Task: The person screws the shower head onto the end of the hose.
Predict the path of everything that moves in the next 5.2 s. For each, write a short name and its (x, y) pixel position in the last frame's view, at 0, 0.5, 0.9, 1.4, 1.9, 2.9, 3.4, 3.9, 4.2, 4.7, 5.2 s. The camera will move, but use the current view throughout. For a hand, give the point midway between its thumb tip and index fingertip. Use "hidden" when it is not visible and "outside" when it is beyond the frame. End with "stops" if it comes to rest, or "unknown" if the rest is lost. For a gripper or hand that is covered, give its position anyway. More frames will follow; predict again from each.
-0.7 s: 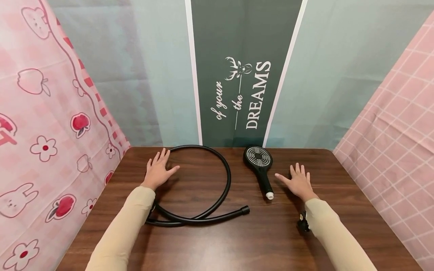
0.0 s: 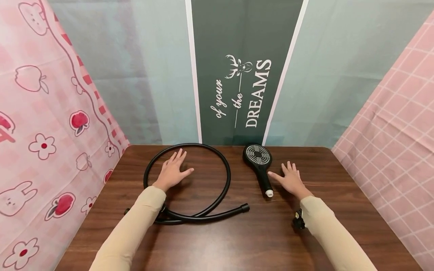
left hand: (192, 161) (199, 165) (204, 169) (211, 174) (220, 184) (242, 203) (248, 210) stops
right hand: (282, 169) (279, 170) (277, 172) (275, 174) (272, 175) (269, 184) (270, 183) (266, 181) stops

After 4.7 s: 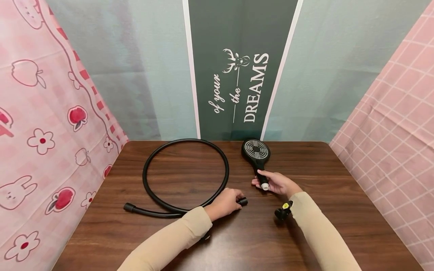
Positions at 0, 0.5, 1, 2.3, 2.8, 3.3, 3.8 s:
black handheld shower head: (258, 160) (257, 161) (257, 160) (277, 146) (284, 137) (288, 134) (287, 134)
left hand: (248, 206) (248, 204) (247, 201) (246, 175) (246, 171) stops
right hand: (262, 176) (261, 174) (259, 173) (263, 158) (266, 151) (267, 146) (265, 147)

